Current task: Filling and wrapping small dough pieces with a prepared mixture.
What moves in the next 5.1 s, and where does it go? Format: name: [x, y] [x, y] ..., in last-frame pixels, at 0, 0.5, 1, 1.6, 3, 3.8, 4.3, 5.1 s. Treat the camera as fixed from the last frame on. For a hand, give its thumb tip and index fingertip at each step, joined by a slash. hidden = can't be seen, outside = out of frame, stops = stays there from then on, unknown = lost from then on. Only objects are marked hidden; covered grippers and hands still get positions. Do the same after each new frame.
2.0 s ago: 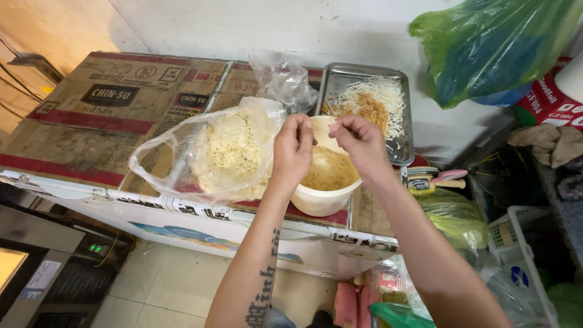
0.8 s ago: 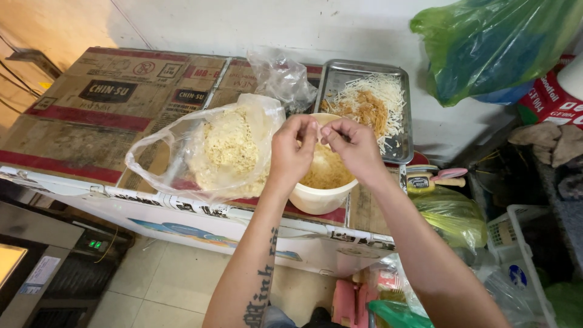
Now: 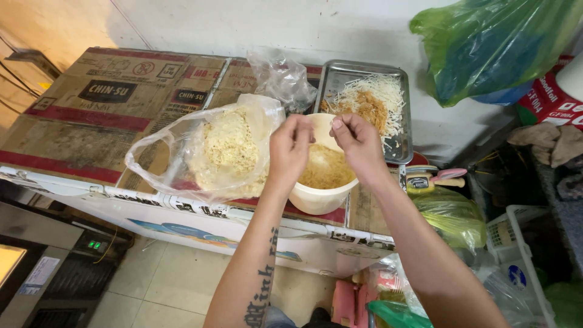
small pale piece of food: [336, 122] [344, 119] [343, 135] [326, 128] [335, 123] [351, 129] [324, 128] [326, 128]
left hand: [306, 121]/[315, 125] [302, 119]/[308, 125] [316, 133]/[317, 119] [323, 135]/[326, 131] [313, 124]/[313, 120] [305, 122]/[308, 121] [322, 133]/[323, 131] [314, 129]/[312, 129]
right hand: [338, 120]/[330, 124] [345, 117]/[336, 121] [346, 110]/[340, 109] [327, 126]/[325, 121] [334, 121]/[330, 130] [336, 125]/[337, 117] [329, 128]/[323, 130] [328, 129]/[323, 135]

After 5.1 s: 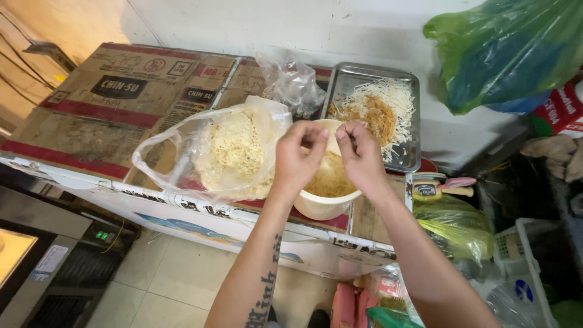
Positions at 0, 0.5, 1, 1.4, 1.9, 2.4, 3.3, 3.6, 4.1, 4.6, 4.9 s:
small pale piece of food: [339, 132] [349, 137] [342, 127] [337, 120] [331, 127] [325, 121] [319, 114] [332, 109] [329, 116] [317, 112] [324, 110]
left hand: [327, 133]/[325, 133] [322, 134]/[323, 137] [326, 130]/[328, 127] [307, 120]/[312, 118] [320, 129]/[323, 127] [323, 123]/[322, 123] [317, 119]/[316, 120] [301, 108]/[307, 115] [321, 121]/[316, 114] [311, 115]/[314, 113] [298, 107]/[304, 111]
right hand: [341, 133]/[336, 139] [357, 113]/[345, 111] [329, 125]/[322, 119] [341, 118]/[332, 109] [330, 129]/[327, 131] [327, 121]/[325, 123] [321, 118]/[319, 119] [331, 111]/[327, 109] [331, 118]/[326, 92] [322, 115]/[317, 113] [325, 110]/[319, 114]

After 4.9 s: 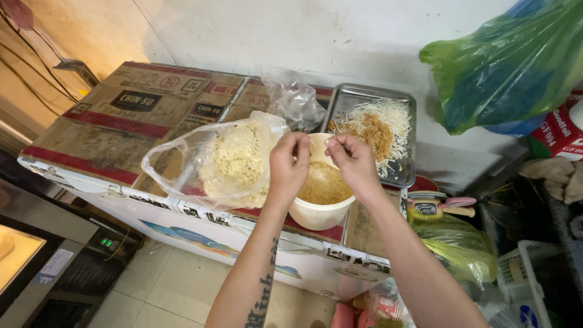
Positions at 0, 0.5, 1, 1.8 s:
left hand: [306, 139]/[311, 142] [312, 140]/[315, 144] [310, 139]/[314, 144] [316, 147]/[318, 146]

